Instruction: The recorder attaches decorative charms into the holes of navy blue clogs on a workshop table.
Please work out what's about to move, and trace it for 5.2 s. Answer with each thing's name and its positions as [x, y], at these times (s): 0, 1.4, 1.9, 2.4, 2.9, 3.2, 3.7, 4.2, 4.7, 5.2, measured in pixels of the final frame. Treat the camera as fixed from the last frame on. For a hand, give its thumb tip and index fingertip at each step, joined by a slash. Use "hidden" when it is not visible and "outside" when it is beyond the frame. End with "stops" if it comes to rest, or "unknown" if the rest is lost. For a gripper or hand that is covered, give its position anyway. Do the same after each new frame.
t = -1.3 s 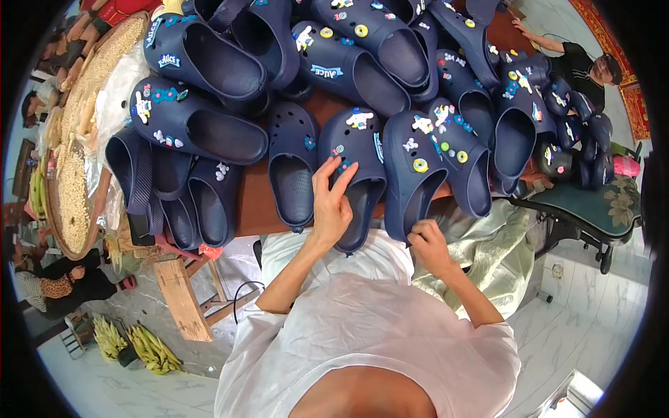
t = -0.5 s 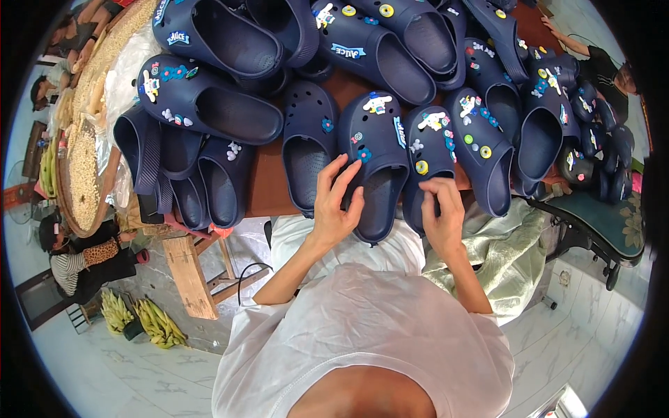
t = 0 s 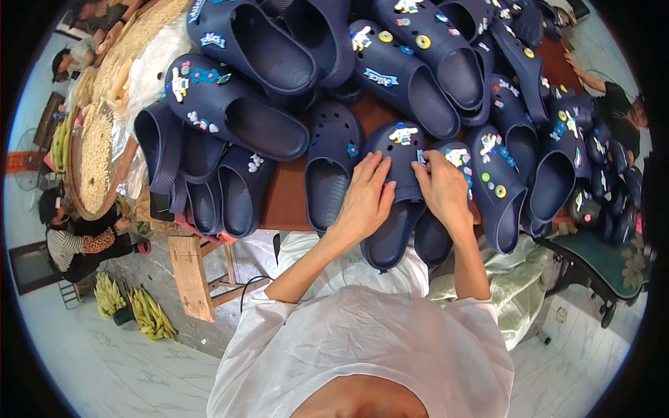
white cartoon dog charm: [403, 134] [403, 134] [403, 134] [398, 131] [395, 133] [394, 131] [395, 132] [390, 123] [362, 108] [362, 108]
blue Alice banner charm: [420, 158] hidden hidden hidden hidden hidden hidden hidden [419, 165] [427, 176]
left hand: [390, 185]/[387, 158] [298, 164]/[294, 157] [328, 160]/[330, 149] [385, 155]/[382, 130] [381, 161]/[377, 151] [385, 164]/[378, 164] [385, 164]/[378, 167] [380, 166]/[375, 170] [378, 169]/[376, 163] [376, 169]/[375, 164]
right hand: [416, 164]/[427, 156] [423, 157]/[431, 156] [416, 153]/[427, 146] [395, 140]/[406, 122] [389, 141]/[404, 125] [393, 141]/[401, 127] [386, 134]/[401, 127] [375, 132]/[389, 122] [407, 156]/[431, 162] [423, 154]/[431, 161]

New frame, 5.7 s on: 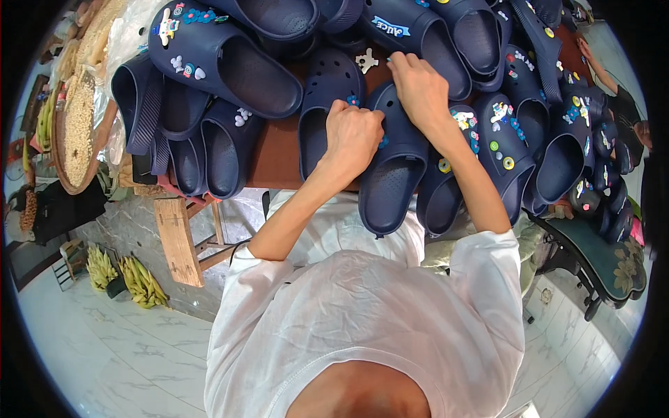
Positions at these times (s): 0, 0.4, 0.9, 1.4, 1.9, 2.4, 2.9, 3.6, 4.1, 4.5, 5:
navy clog with Alice banner, dog and flower charms: [394, 157] [394, 155] [392, 154] [393, 156] [396, 155] [393, 153] [377, 174] [143, 71] stops
navy clog with dog, bow and yellow charms: [444, 178] [444, 178] [444, 178] [444, 178] [444, 178] [444, 178] [444, 178] [445, 165] [445, 166] [421, 162] [393, 160]
blue Alice banner charm: [390, 61] [386, 74] [377, 74] stops
blue flower charm: [384, 141] [384, 141] [384, 141] [382, 140] [382, 103] [382, 68] hidden hidden hidden hidden hidden
left hand: [375, 128]/[377, 120] [373, 123]/[376, 116] [375, 85]/[376, 78] [381, 165]/[381, 156] [376, 171]/[376, 157] [382, 166]/[389, 143] [346, 171]/[359, 151] [105, 93]/[95, 92] [129, 84]/[108, 83] [145, 100]/[110, 95] [387, 166]/[391, 138]
right hand: [393, 67]/[398, 65] [391, 76]/[396, 65] [393, 148]/[405, 132] [374, 146]/[387, 122] [376, 138]/[382, 131] [385, 66]/[388, 65] [423, 63]/[414, 56] [477, 139]/[474, 133] [472, 158]/[480, 143] [432, 161]/[451, 142] [426, 122]/[432, 111]

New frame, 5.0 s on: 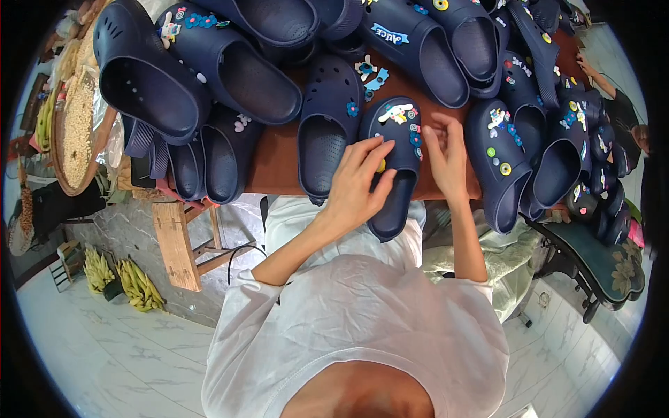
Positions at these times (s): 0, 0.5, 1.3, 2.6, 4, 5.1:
white cartoon dog charm: [395, 113] [401, 116] [406, 102] [383, 73] stops
blue flower charm: [415, 129] hidden hidden hidden [421, 146] [421, 147]
left hand: [387, 173]/[391, 145] [395, 174]/[409, 147] [396, 171]/[410, 146] [385, 174]/[399, 138] [391, 175]/[388, 134] [383, 175]/[394, 139]
right hand: [426, 129]/[432, 118] [399, 123]/[404, 104] [388, 105]/[404, 97] [417, 118]/[427, 115] [409, 128]/[436, 146] [412, 131]/[437, 143]

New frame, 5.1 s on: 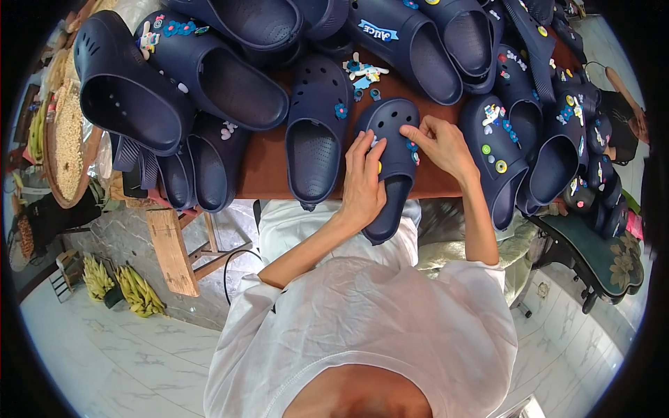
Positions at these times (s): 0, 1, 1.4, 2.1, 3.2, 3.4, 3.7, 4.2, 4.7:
blue flower charm: [412, 146] [390, 88] [373, 85] hidden hidden hidden hidden hidden hidden
blue flower charm: [415, 159] hidden hidden [413, 144] hidden hidden [423, 149] hidden hidden
round yellow charm: [378, 167] [378, 167] [378, 167] [375, 172] [371, 183] [369, 187] [368, 152] [367, 125] [366, 102]
left hand: [375, 176]/[384, 140] [379, 176]/[381, 141] [381, 180]/[379, 151] [386, 184]/[379, 163] [392, 189]/[377, 181] [391, 190]/[376, 184] [389, 152]/[380, 149] [365, 96]/[373, 82] [391, 172]/[393, 150]
right hand: [403, 130]/[428, 141] [393, 90]/[394, 81] [379, 91]/[381, 80] [409, 148]/[419, 166] [410, 143]/[416, 160] [416, 142]/[420, 155] [431, 137]/[421, 148] [390, 71]/[389, 71] [399, 123]/[418, 123]

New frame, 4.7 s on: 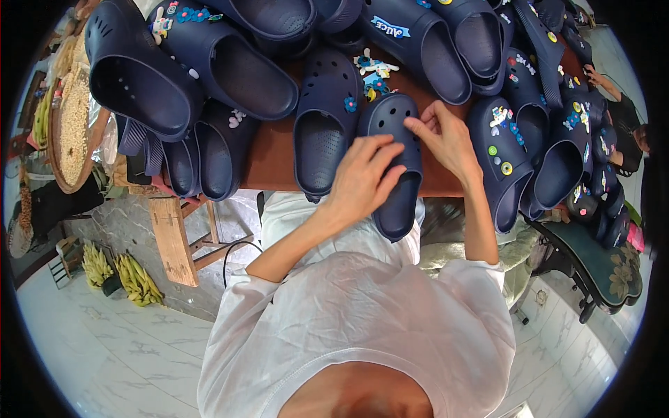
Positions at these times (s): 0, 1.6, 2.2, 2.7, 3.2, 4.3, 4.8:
small pink lettered charm: hidden [426, 137] [427, 113] hidden hidden hidden hidden
left hand: [398, 168]/[401, 146] [394, 183]/[410, 166] [397, 184]/[408, 166] [375, 166]/[392, 142] [378, 159]/[387, 148] [326, 130]/[338, 109] [174, 79]/[135, 70]
right hand: [407, 120]/[426, 122] [410, 137]/[431, 143] [433, 108]/[431, 113] [398, 100]/[395, 85] [386, 186]/[396, 141] [422, 174]/[410, 143] [433, 163]/[422, 132]

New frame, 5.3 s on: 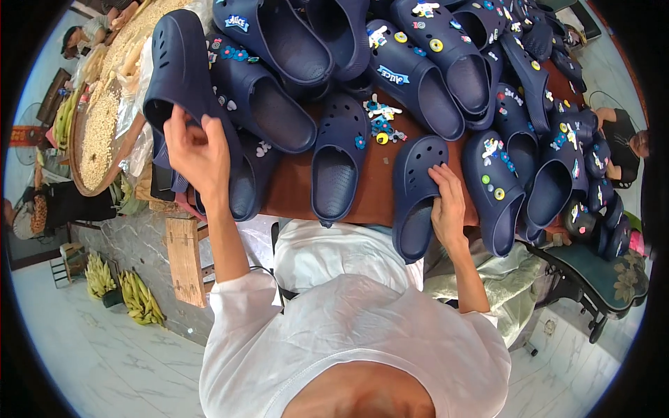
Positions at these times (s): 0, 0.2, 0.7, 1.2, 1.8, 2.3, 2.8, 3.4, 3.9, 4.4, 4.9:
navy clog with Alice banner, dog and flower charms: [188, 92] [229, 107] [402, 163] [451, 199] [438, 204] stops
navy clog with dog, bow and yellow charms: [418, 196] [422, 197] [418, 212] [418, 212] [395, 178] [392, 182] stops
navy clog with green and yellow round charms: [492, 189] [492, 189] [492, 189] [492, 189] [492, 189] [492, 189] [497, 187] [501, 191] [512, 189] [458, 175] [389, 171]
left hand: [208, 118]/[185, 100] [258, 173]/[236, 150] [400, 230]/[408, 200] [443, 261]/[461, 234] [397, 201]/[425, 182] [383, 192]/[405, 171] [324, 166]/[322, 145] [320, 159]/[323, 141] [327, 159]/[337, 142] [310, 176]/[317, 158] [313, 171]/[319, 150]
right hand: [442, 197]/[432, 172] [444, 197]/[434, 172] [444, 193]/[443, 163] [455, 224]/[477, 192] [456, 212]/[464, 186] [458, 226]/[481, 196] [494, 201]/[497, 195] [500, 205]/[507, 204] [509, 210]/[514, 211] [458, 220]/[469, 205] [382, 214]/[398, 186]

